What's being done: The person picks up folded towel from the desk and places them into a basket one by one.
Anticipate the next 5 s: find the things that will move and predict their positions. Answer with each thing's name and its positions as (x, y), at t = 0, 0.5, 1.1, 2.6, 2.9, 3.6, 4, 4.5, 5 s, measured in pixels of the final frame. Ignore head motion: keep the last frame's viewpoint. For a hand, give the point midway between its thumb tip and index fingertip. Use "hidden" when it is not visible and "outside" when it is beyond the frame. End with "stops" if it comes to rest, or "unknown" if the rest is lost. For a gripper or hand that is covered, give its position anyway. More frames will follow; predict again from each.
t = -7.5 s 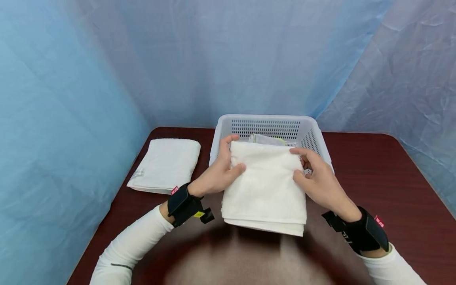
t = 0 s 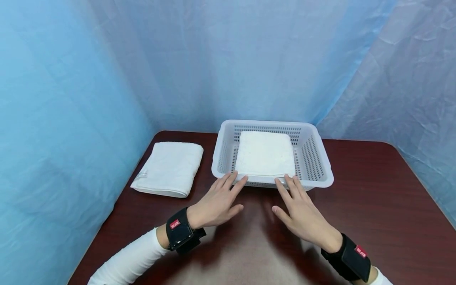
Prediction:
folded white towel with label: (170, 168) (170, 168) (170, 168) (174, 169) (174, 169) (173, 170) (173, 171) (173, 176) (174, 180)
left hand: (246, 192) (226, 186) (196, 172) (157, 162) (157, 161) (156, 161) (158, 163) (156, 165) (158, 169)

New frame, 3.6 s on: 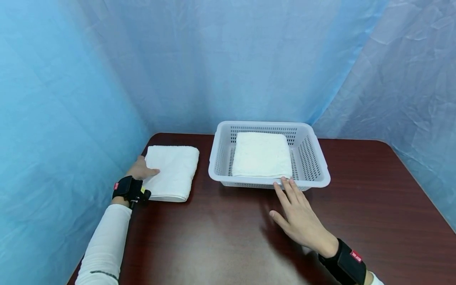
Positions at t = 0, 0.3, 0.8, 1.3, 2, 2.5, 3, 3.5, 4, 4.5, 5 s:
folded white towel with label: (170, 173) (170, 174) (170, 178) (170, 183) (171, 189) (172, 194) (175, 201) (177, 205) (184, 211) (190, 214) (203, 219)
left hand: (152, 164) (153, 166) (152, 168) (154, 172) (155, 179) (156, 182) (158, 186) (161, 188) (168, 192) (174, 195) (184, 198)

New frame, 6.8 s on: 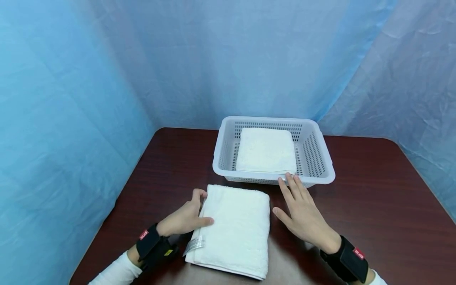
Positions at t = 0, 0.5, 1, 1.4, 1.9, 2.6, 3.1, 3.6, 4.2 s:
folded white towel with label: (233, 230) (239, 234) (242, 236) (244, 237) (248, 238) (248, 239) (251, 237) (254, 222) (261, 192)
left hand: (212, 207) (217, 213) (222, 215) (228, 220) (231, 225) (230, 227) (231, 226) (233, 209) (239, 182)
right hand: (279, 193) (278, 195) (282, 207) (278, 213) (275, 215) (266, 224) (270, 224) (276, 207) (285, 180)

